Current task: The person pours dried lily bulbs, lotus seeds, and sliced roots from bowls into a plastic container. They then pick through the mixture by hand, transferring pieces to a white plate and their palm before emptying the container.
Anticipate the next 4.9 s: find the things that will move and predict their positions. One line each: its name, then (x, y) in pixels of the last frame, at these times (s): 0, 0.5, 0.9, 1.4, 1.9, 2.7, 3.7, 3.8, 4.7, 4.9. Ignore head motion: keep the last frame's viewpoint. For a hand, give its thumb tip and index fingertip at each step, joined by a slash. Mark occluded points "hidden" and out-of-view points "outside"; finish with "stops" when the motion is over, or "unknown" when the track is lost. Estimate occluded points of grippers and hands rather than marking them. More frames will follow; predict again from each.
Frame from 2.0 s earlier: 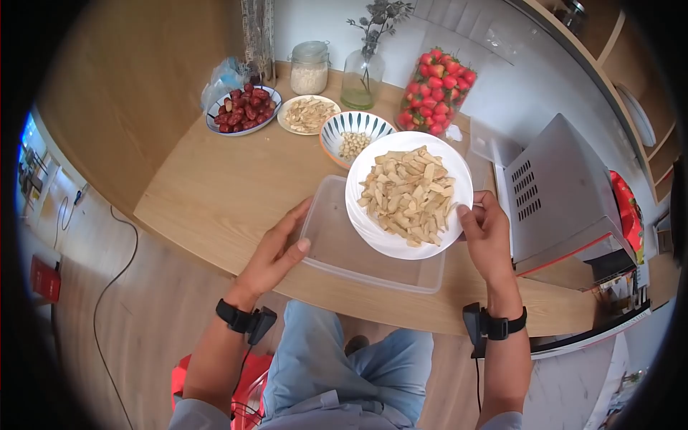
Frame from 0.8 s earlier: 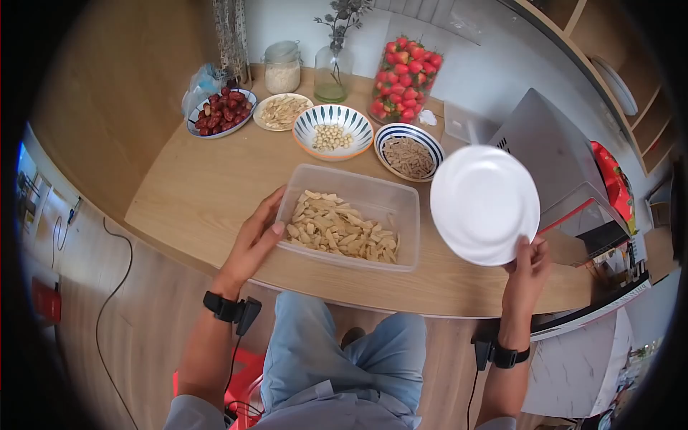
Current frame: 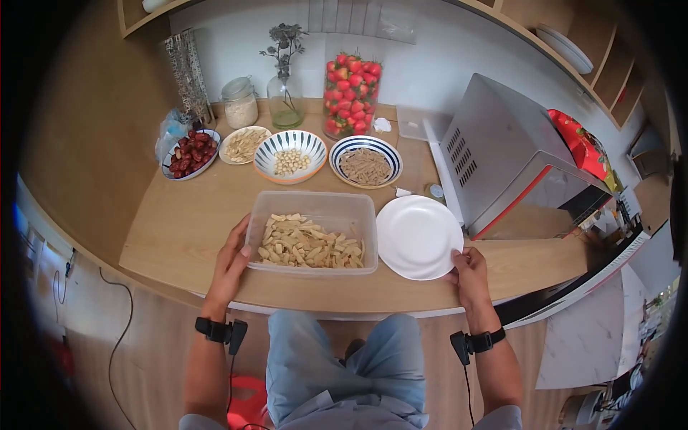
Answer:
orange-rimmed bowl with teal petal pattern: (290, 157) (290, 157) (290, 157) (290, 157) (293, 160) (293, 171) (244, 167) (237, 151) (282, 151) (284, 151)
left hand: (251, 248)/(252, 216) (250, 248)/(251, 215) (250, 246)/(250, 216) (239, 238)/(247, 217) (247, 238)/(251, 215) stops
right hand: (454, 250)/(452, 253) (463, 254)/(461, 255) (419, 195)/(414, 202) (325, 137)/(327, 138) (309, 145)/(306, 141) (319, 140)/(315, 135) (300, 169)/(282, 147) (310, 138)/(300, 117) (316, 140)/(317, 135) (319, 140)/(316, 136)

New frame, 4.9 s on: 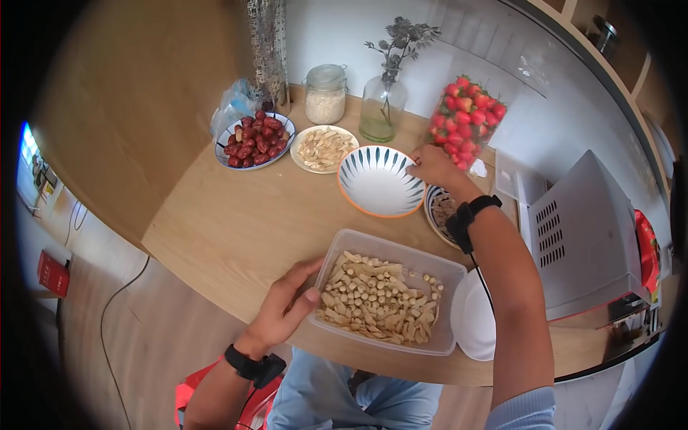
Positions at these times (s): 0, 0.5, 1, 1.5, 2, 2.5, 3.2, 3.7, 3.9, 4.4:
bowl with blue concentric rings: (442, 214) (442, 214) (475, 223) (503, 235) (462, 290) (500, 302) (473, 212) (461, 210) stops
right hand: (412, 168)/(409, 162) (490, 198)/(489, 196) (486, 211)/(483, 216) (510, 203)/(507, 204) (484, 238)/(491, 229) (513, 236)/(524, 231) (502, 215)/(502, 207) (490, 215)/(489, 212) (492, 212)/(490, 215) (407, 295)/(382, 290)

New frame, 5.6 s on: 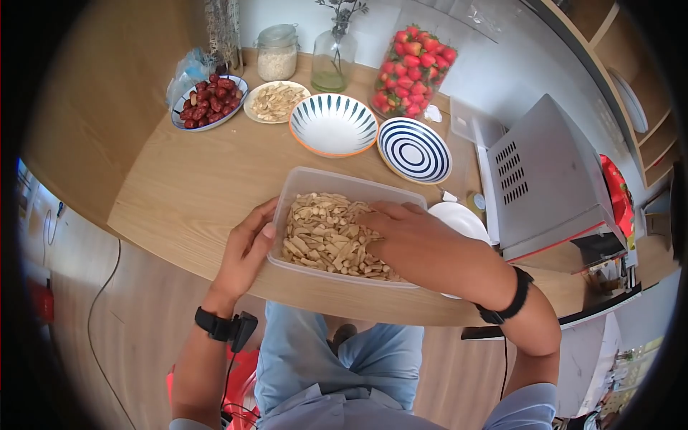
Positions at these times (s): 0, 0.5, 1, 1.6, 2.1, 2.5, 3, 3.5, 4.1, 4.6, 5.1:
right hand: (394, 258)/(372, 253) (346, 247)/(306, 238) (375, 253)/(342, 250) (345, 237)/(307, 226) (413, 263)/(394, 269) (352, 227)/(317, 218) (388, 256)/(352, 258) (377, 248)/(339, 242) (376, 222)/(353, 205) (386, 217)/(362, 210) (399, 225)/(394, 224)

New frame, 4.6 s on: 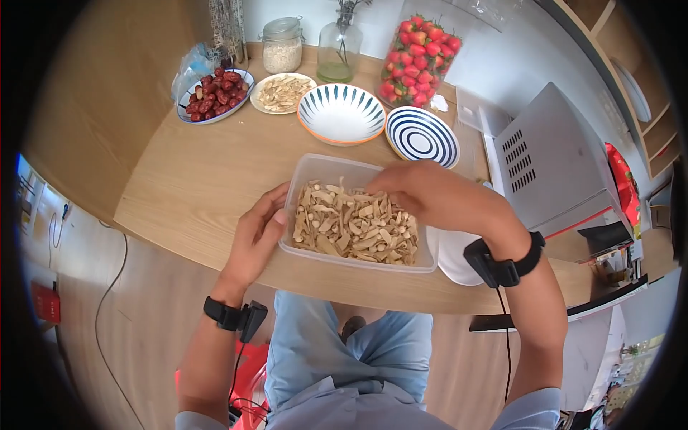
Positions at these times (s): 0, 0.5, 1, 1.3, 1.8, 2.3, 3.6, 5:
left hand: (286, 211)/(292, 184) (287, 214)/(293, 182) (288, 214)/(294, 184) (289, 215)/(293, 184) (288, 214)/(293, 184) (287, 215)/(292, 184) (285, 127)/(314, 144) (307, 161)/(334, 159)
right hand: (398, 201)/(373, 195) (410, 211)/(405, 210) (407, 238)/(405, 239) (393, 214)/(388, 212) (399, 222)/(398, 222) (397, 227)/(400, 227) (376, 112)/(373, 105) (405, 214)/(404, 214)

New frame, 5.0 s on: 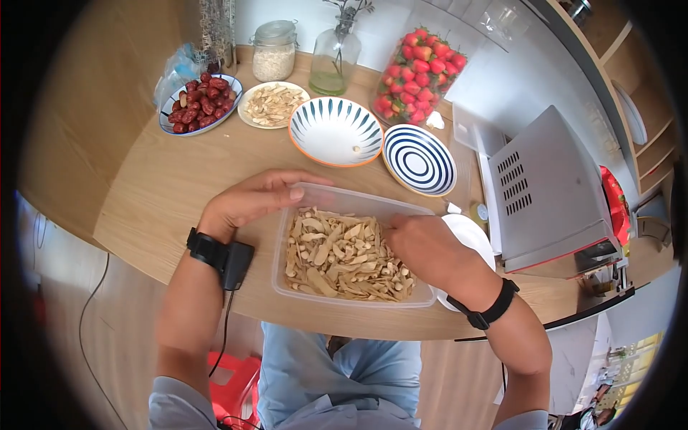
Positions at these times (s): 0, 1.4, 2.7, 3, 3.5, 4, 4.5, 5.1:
right hand: (402, 244)/(401, 243) (381, 245)/(381, 237) (339, 256)/(335, 251) (333, 260)/(331, 252) (341, 145)/(337, 137) (317, 252)/(311, 244) (312, 264)/(308, 245) (319, 257)/(308, 249)

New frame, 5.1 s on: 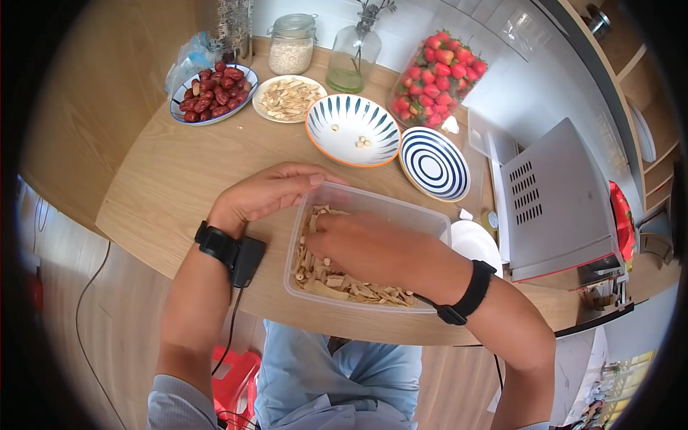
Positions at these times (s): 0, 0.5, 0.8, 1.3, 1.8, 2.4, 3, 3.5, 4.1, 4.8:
right hand: (332, 258)/(321, 249) (348, 251)/(338, 245) (383, 140)/(379, 136) (384, 137)/(379, 124) (323, 240)/(321, 237) (309, 248)/(311, 247) (365, 143)/(363, 128) (345, 266)/(340, 262) (371, 160)/(370, 157) (374, 277)/(369, 268)

